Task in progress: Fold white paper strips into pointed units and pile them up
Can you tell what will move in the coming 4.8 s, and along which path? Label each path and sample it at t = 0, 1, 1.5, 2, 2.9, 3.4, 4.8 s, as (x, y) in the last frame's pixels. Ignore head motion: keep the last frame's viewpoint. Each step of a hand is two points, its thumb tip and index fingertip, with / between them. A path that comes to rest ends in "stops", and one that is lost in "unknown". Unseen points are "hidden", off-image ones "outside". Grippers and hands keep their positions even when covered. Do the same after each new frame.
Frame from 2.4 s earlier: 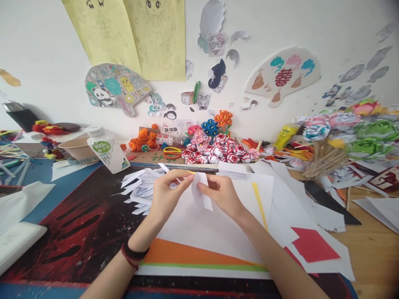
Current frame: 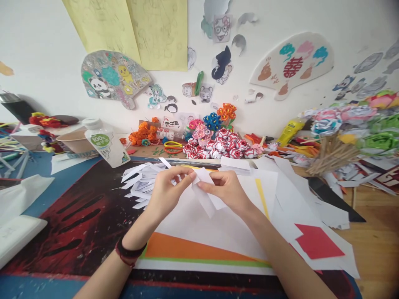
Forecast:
white paper strip: (208, 192) (207, 193) (208, 194) (209, 194) (211, 192) (211, 194) (211, 165)
left hand: (194, 173)/(195, 177) (196, 176)/(196, 181) (195, 175)/(196, 180) (194, 173)/(196, 181) (198, 176)/(193, 188) stops

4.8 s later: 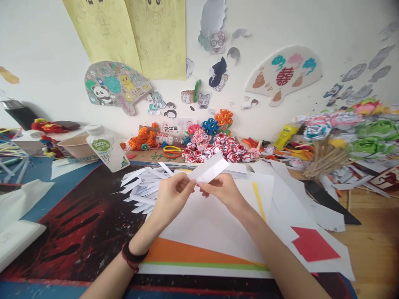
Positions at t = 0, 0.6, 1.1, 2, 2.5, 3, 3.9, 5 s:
white paper strip: (208, 169) (210, 171) (202, 162) (205, 167) (199, 168) (209, 163) (209, 167) (209, 167)
left hand: (197, 182)/(193, 190) (200, 185)/(196, 194) (193, 178)/(189, 187) (194, 185)/(197, 176) (191, 184)/(198, 185) (195, 178)/(196, 177) (196, 179)/(196, 184) (201, 183)/(197, 195)
right hand: (199, 184)/(197, 185) (200, 188)/(201, 187) (207, 180)/(208, 181) (205, 176)/(206, 183) (203, 180)/(203, 186) (201, 180)/(197, 177) (199, 182)/(195, 181) (203, 184)/(202, 186)

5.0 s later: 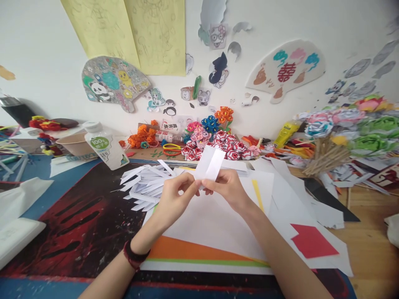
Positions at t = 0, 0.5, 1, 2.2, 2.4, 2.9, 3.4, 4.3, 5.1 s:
white paper strip: (209, 164) (211, 164) (209, 168) (199, 189) (200, 190) (201, 184) (203, 189) stops
left hand: (201, 181)/(197, 193) (204, 184)/(199, 196) (196, 177)/(194, 189) (189, 177)/(191, 176) (193, 180)/(198, 176) (196, 176)/(194, 178) stops
right hand: (203, 182)/(202, 184) (204, 180)/(204, 185) (202, 185)/(202, 188) (196, 184)/(194, 186) (197, 182)/(194, 183) (199, 180)/(198, 187) (197, 185)/(198, 190) (198, 183)/(205, 193) (198, 185)/(199, 191)

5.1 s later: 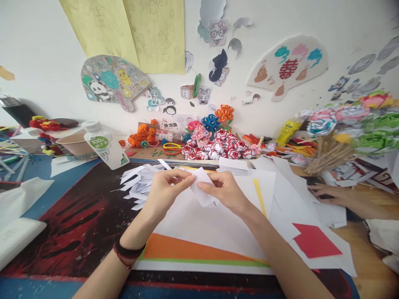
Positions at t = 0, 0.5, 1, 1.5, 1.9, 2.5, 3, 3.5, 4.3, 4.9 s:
white paper strip: (204, 188) (204, 189) (205, 189) (206, 189) (206, 189) (208, 186) (209, 186) (201, 164) (209, 169) (210, 170)
left hand: (196, 176)/(195, 179) (196, 177)/(194, 180) (197, 177)/(195, 181) (194, 173)/(193, 180) (194, 175)/(194, 183) (197, 180)/(194, 189) (197, 179)/(195, 185) (195, 174)/(191, 178) (199, 179)/(195, 185) (198, 183)/(196, 190)

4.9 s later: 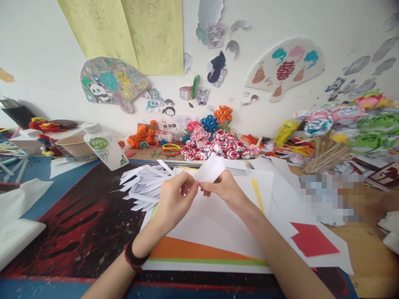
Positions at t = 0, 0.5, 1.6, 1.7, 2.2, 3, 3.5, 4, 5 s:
white paper strip: (208, 170) (206, 168) (204, 160) (204, 161) (196, 165) (205, 163) (205, 164) (206, 164) (207, 170)
left hand: (196, 183)/(195, 190) (194, 181)/(193, 188) (196, 181)/(197, 181) (193, 180)/(195, 173) (187, 182)/(199, 184) (196, 177)/(193, 180) (196, 177)/(195, 182) stops
right hand: (199, 184)/(201, 183) (202, 183)/(204, 183) (205, 171)/(202, 178) (206, 172)/(204, 179) (203, 178)/(202, 184) (197, 183)/(194, 176) (197, 182)/(194, 178) (199, 182)/(196, 179) (200, 185)/(198, 185)

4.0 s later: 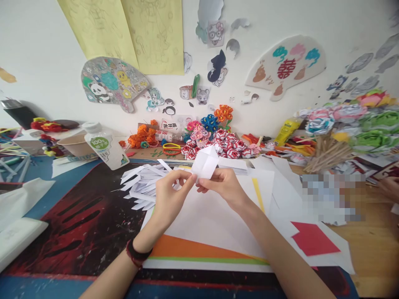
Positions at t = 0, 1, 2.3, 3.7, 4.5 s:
white paper strip: (206, 164) (207, 169) (209, 162) (199, 199) (199, 204)
left hand: (194, 176)/(194, 182) (194, 175)/(195, 184) (202, 183)/(199, 194) (189, 200)/(190, 198) (192, 198)/(191, 202)
right hand: (199, 181)/(196, 179) (200, 184)/(198, 184) (203, 177)/(203, 183) (206, 200)/(206, 197) (206, 196)/(203, 197)

